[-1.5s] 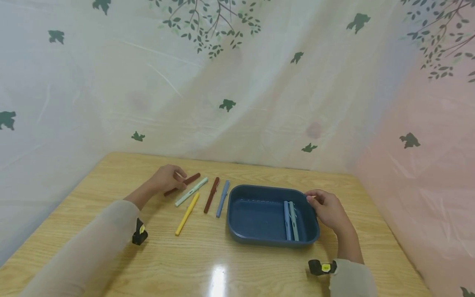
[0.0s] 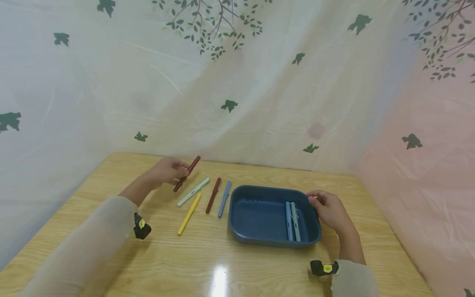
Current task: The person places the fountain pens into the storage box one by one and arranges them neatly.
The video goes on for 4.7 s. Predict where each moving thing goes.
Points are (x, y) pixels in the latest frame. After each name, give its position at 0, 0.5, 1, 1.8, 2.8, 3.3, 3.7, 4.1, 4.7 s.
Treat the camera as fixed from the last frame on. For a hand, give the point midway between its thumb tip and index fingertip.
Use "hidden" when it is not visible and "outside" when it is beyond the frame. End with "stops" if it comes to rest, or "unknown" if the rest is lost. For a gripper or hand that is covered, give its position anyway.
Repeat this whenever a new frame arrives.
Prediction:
dark red fountain pen: (187, 173) (190, 171) (197, 168) (213, 171) (240, 175) (254, 180) (263, 187) (269, 195) (277, 211)
left hand: (190, 171) (193, 168) (199, 166) (216, 168) (243, 172) (257, 177) (266, 184) (272, 193) (279, 209)

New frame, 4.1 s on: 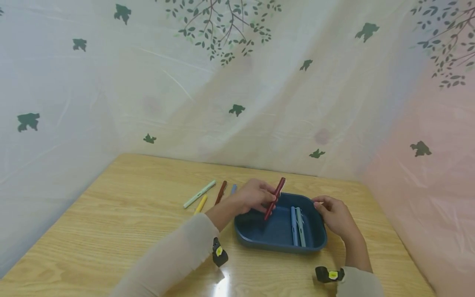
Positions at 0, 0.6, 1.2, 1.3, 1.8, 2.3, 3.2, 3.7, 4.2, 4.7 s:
dark red fountain pen: (275, 199) (282, 215) (283, 221) (282, 221) (285, 224) stops
left hand: (278, 196) (285, 213) (285, 219) (285, 220) (286, 222) (286, 223) (286, 223) (287, 221) (283, 212) (272, 200)

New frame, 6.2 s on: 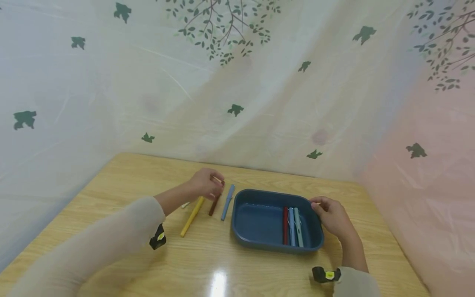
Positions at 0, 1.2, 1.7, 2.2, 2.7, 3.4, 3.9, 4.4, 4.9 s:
pale green fountain pen: hidden (197, 194) (197, 193) (197, 194) (195, 190) (196, 181) (203, 177) (211, 176) (222, 178)
left hand: (223, 186) (201, 191) (202, 193) (202, 192) (200, 186) (200, 178) (206, 174) (215, 172) (225, 175)

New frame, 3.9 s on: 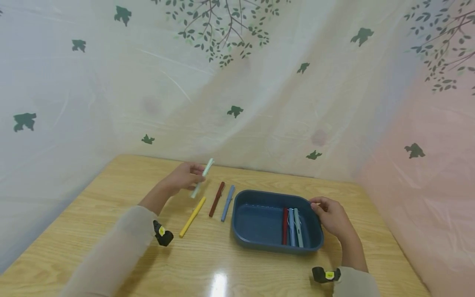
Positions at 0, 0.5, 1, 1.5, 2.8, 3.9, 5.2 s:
pale green fountain pen: (203, 178) (211, 177) (222, 179) (233, 183) (263, 198) (277, 219) (278, 223)
left hand: (206, 175) (215, 173) (225, 176) (236, 179) (266, 195) (279, 218) (279, 225)

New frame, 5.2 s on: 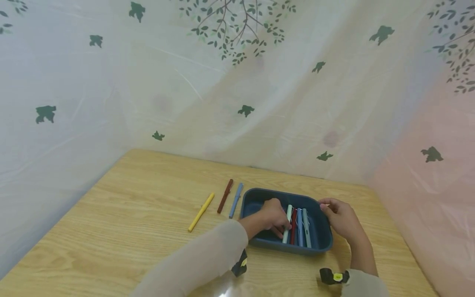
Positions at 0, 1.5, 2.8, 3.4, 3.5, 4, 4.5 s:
left hand: (289, 226) (289, 212) (257, 191) (231, 195) (227, 196) (214, 204) (206, 211)

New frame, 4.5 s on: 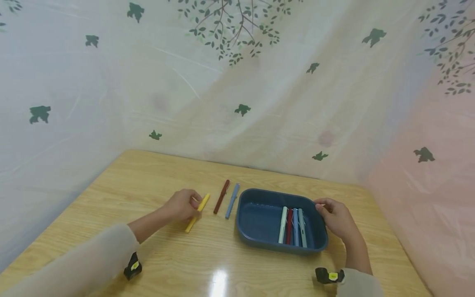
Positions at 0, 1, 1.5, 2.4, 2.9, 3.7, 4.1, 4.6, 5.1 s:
yellow fountain pen: (197, 213) (196, 210) (196, 205) (201, 194) (207, 185) (223, 173) (234, 177) (248, 185) (258, 193)
left hand: (202, 209) (199, 207) (200, 202) (204, 190) (210, 181) (225, 171) (237, 174) (252, 183) (262, 190)

